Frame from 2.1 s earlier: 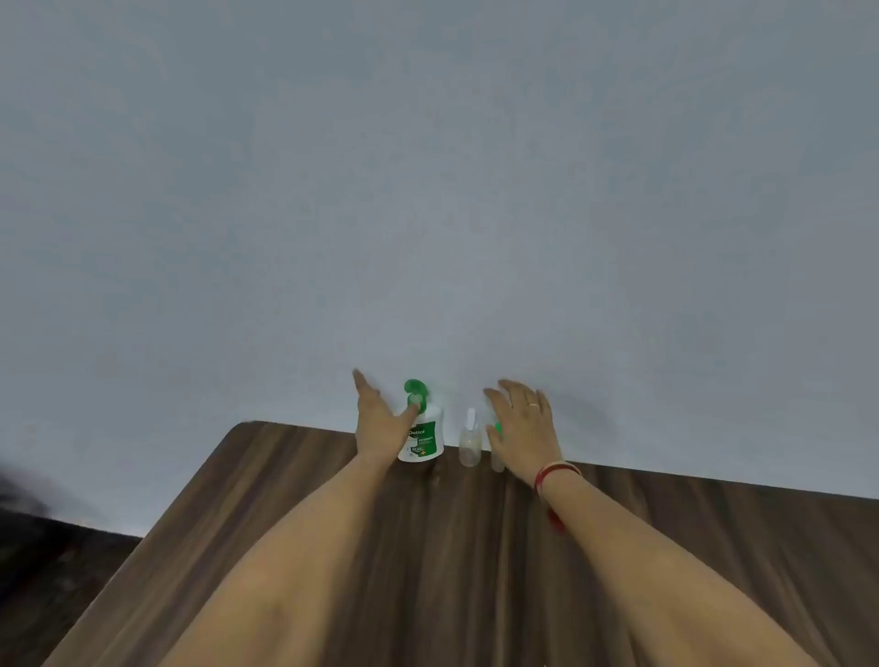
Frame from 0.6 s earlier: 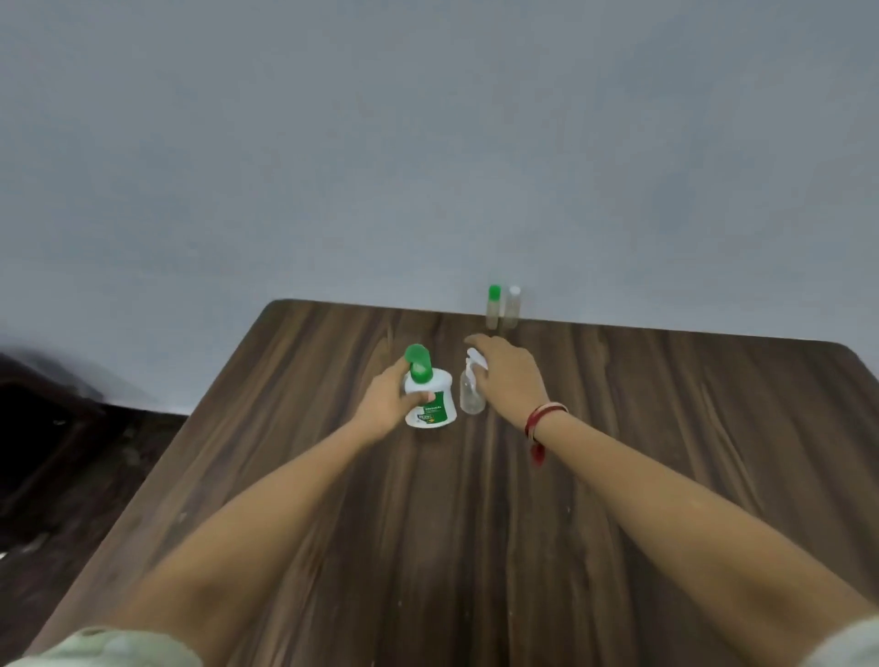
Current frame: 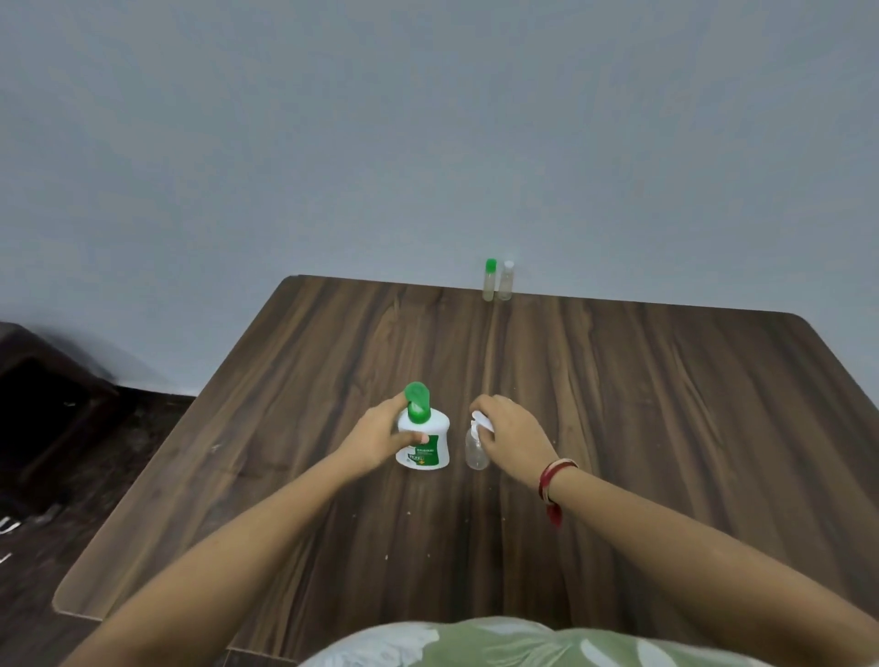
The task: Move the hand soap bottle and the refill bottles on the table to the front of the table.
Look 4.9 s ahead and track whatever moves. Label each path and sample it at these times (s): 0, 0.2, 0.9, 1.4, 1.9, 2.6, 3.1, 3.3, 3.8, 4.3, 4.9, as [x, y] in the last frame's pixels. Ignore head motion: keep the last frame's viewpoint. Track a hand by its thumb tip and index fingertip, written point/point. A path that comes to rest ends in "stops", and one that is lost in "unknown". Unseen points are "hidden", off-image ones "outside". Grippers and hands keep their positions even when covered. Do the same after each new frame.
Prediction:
white and green Dettol soap bottle: [423, 437] [423, 457] [425, 468] stops
small clear pump bottle: [477, 448] [478, 459] [480, 469] stops
white pump head with tube: [479, 422] [480, 433] [485, 449] stops
small clear bottle with green cap: [489, 279] [489, 279] [489, 279] [489, 279] [489, 279] [502, 291] [529, 361] [548, 410] [525, 468] [530, 468] [526, 475]
small clear bottle with white cap: [505, 281] [505, 281] [505, 281] [505, 281] [505, 281] [516, 286] [553, 376] [572, 425] [566, 474] stops
left hand: [426, 436]/[424, 409] [424, 456]/[424, 427] [392, 405]/[405, 356] [451, 242]/[441, 213] [490, 278]/[487, 256] [506, 286]/[501, 280] [540, 354]/[531, 342] [556, 402]/[547, 387] [542, 448]/[531, 429] [528, 454]/[540, 445] [528, 466]/[543, 448]
right hand: [478, 422]/[475, 415] [478, 434]/[476, 426] [459, 413]/[481, 393] [524, 262]/[532, 242] [511, 273]/[512, 258] [520, 278]/[521, 272] [558, 368]/[561, 365] [581, 419]/[591, 415] [575, 460]/[567, 431] [575, 469]/[561, 434] [568, 470]/[558, 434]

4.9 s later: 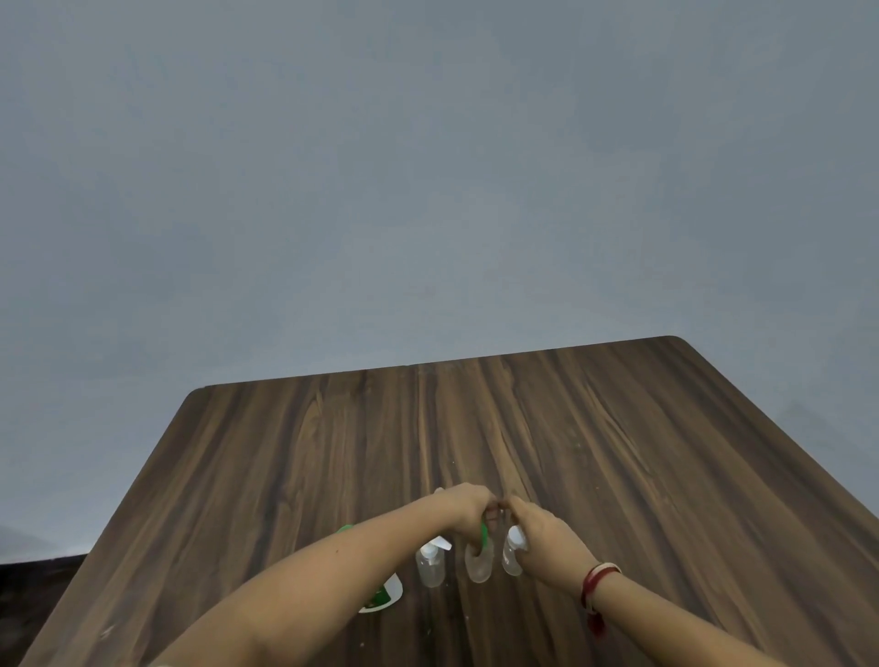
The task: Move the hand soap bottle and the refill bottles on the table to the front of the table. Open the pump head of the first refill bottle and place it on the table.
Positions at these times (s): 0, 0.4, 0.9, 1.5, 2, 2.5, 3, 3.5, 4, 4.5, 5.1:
small clear pump bottle: [431, 567] [431, 567] [431, 567] [431, 567] [431, 567] [431, 567] [431, 567] [431, 568] [423, 645] [436, 643] [433, 636]
white pump head with tube: [433, 547] [433, 547] [433, 547] [433, 547] [433, 547] [433, 547] [433, 547] [426, 556] [420, 635] [424, 655] [422, 627]
left hand: [477, 549]/[489, 524] [486, 535]/[489, 507] [428, 459]/[426, 448] [391, 466]/[390, 451] [374, 482]/[371, 476] [367, 522]/[353, 503] [389, 580]/[350, 538] [380, 619]/[332, 553] [440, 641]/[414, 596] outside/[449, 644] [448, 640]/[421, 635]
right hand: [517, 542]/[500, 505] [514, 561]/[499, 498] [479, 515]/[482, 469] [428, 546]/[416, 482] [410, 588]/[398, 514] [414, 603]/[410, 537] [415, 579]/[409, 522] [439, 551]/[421, 540] [438, 626]/[422, 624] outside/[428, 631] outside/[427, 638]

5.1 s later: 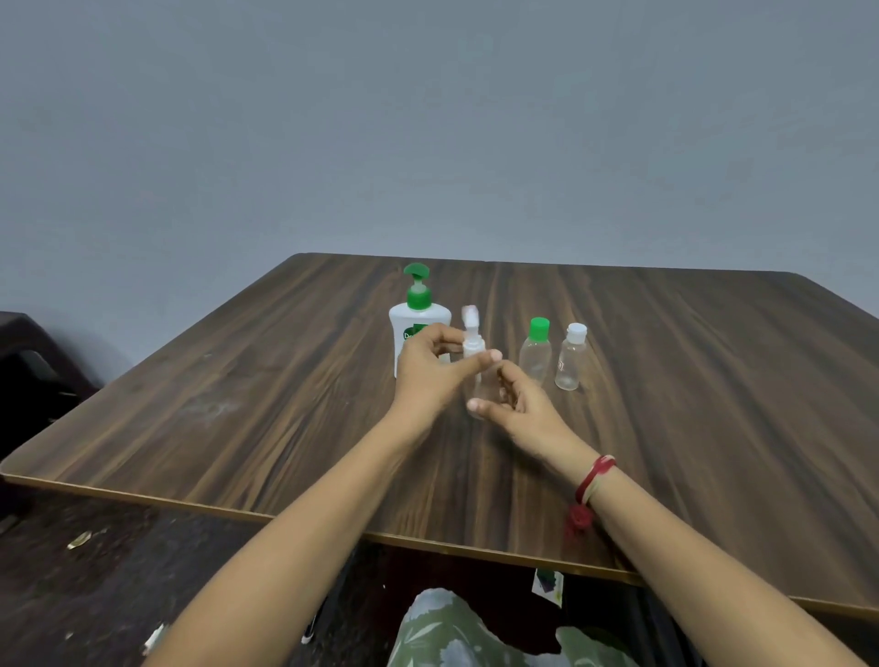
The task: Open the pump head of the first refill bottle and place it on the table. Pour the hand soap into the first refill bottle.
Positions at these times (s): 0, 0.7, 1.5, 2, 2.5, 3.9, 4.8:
white and green Dettol soap bottle: [418, 330] [418, 330] [418, 330] [418, 330] [418, 330] [422, 340] [551, 312]
small clear pump bottle: [477, 386] [462, 393] [466, 394] [465, 396] [460, 394] [465, 401] [465, 401]
white pump head with tube: [472, 331] [462, 327] [392, 293] [367, 323] [343, 353] [350, 378] [350, 378]
left hand: [495, 351]/[469, 342] [493, 348]/[491, 327] [420, 283]/[420, 287] [369, 303]/[376, 314] [351, 368]/[341, 352] [418, 352]/[409, 326] [546, 323]/[534, 282]
right hand: [469, 404]/[472, 374] [454, 406]/[453, 376] [457, 414]/[459, 380] [455, 415]/[457, 384] [454, 419]/[463, 387] [489, 429]/[504, 369] [598, 287]/[604, 244]

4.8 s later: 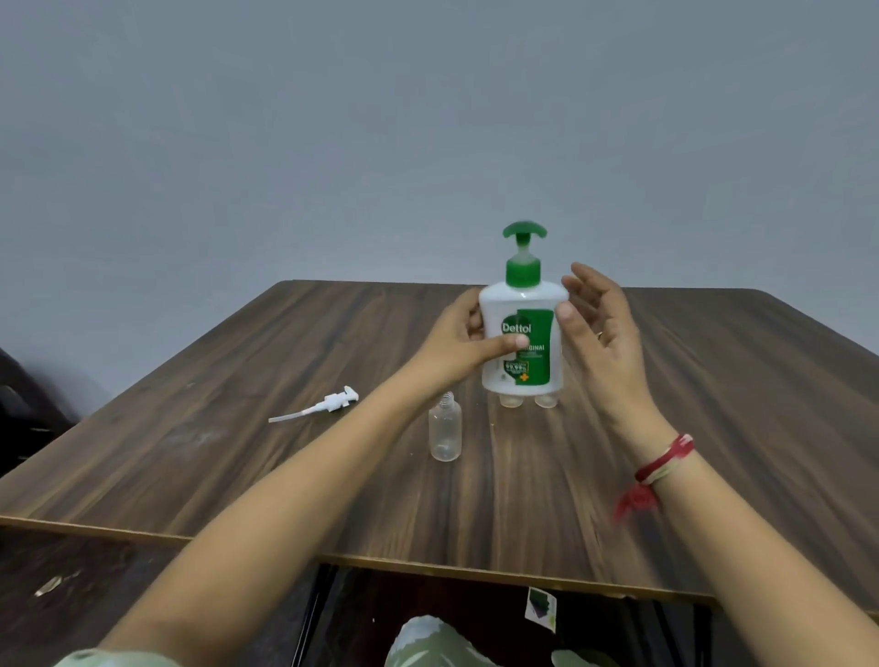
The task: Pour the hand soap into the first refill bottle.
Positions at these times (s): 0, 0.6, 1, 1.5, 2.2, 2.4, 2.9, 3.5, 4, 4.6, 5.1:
white and green Dettol soap bottle: [523, 333] [548, 423] [540, 423] stops
small clear pump bottle: [445, 429] [445, 429] [445, 429] [445, 429] [442, 416] [454, 374] [480, 366] [485, 355] [478, 353] [475, 364] [476, 367]
left hand: [519, 342]/[507, 305] [542, 435]/[546, 376] [531, 437]/[527, 400] [547, 436]/[523, 408] [460, 424]/[442, 416] [468, 385]/[464, 364] [467, 347]/[480, 361] [464, 327]/[478, 355] [456, 343]/[475, 349] [435, 322]/[480, 359] [444, 335]/[483, 367]
right hand: [561, 309]/[568, 268] [527, 390]/[542, 330] [560, 353]/[539, 328] [514, 341]/[545, 334] [536, 289]/[518, 314] [522, 286]/[509, 317] [509, 304]/[502, 326] [521, 333]/[499, 336] [509, 345]/[493, 361] [509, 347]/[487, 362] [511, 349]/[487, 364]

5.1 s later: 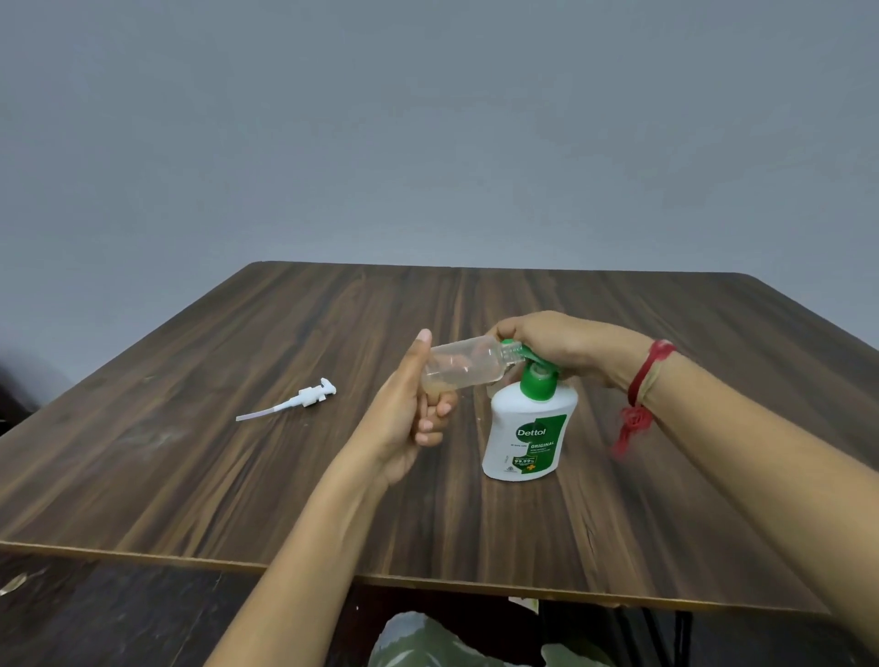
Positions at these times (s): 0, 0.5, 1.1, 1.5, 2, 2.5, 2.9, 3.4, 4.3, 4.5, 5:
left hand: [428, 329]/[471, 363] [429, 321]/[470, 358] [436, 327]/[459, 364] [437, 329]/[459, 366] stops

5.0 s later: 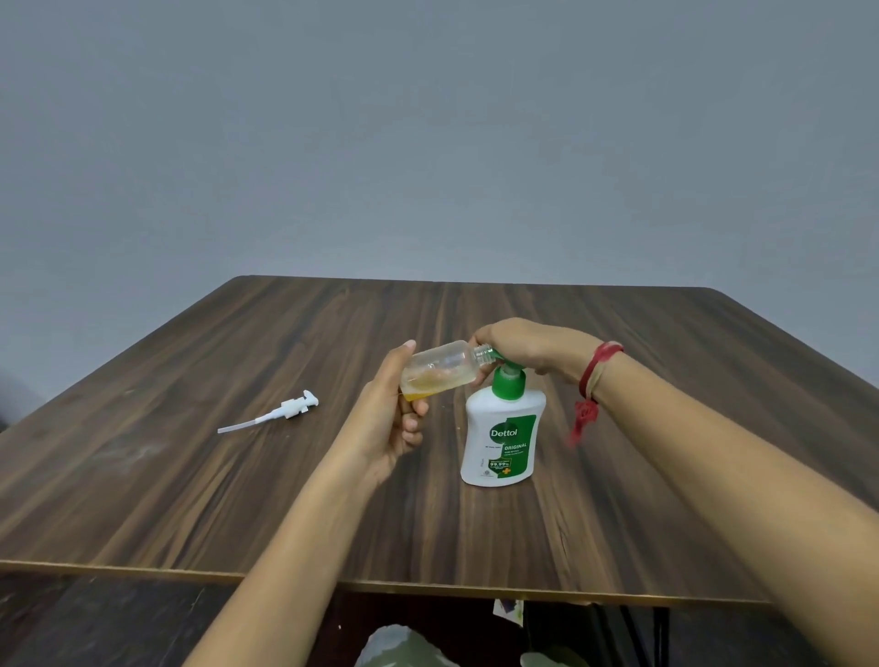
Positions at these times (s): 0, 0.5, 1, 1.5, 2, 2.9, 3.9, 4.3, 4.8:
right hand: [490, 346]/[468, 366] [489, 352]/[470, 372] [490, 353]/[466, 373] [487, 353]/[464, 373] [482, 348]/[463, 368] [478, 348]/[461, 369] [475, 357]/[458, 379] [476, 350]/[461, 371] [477, 358]/[459, 378]

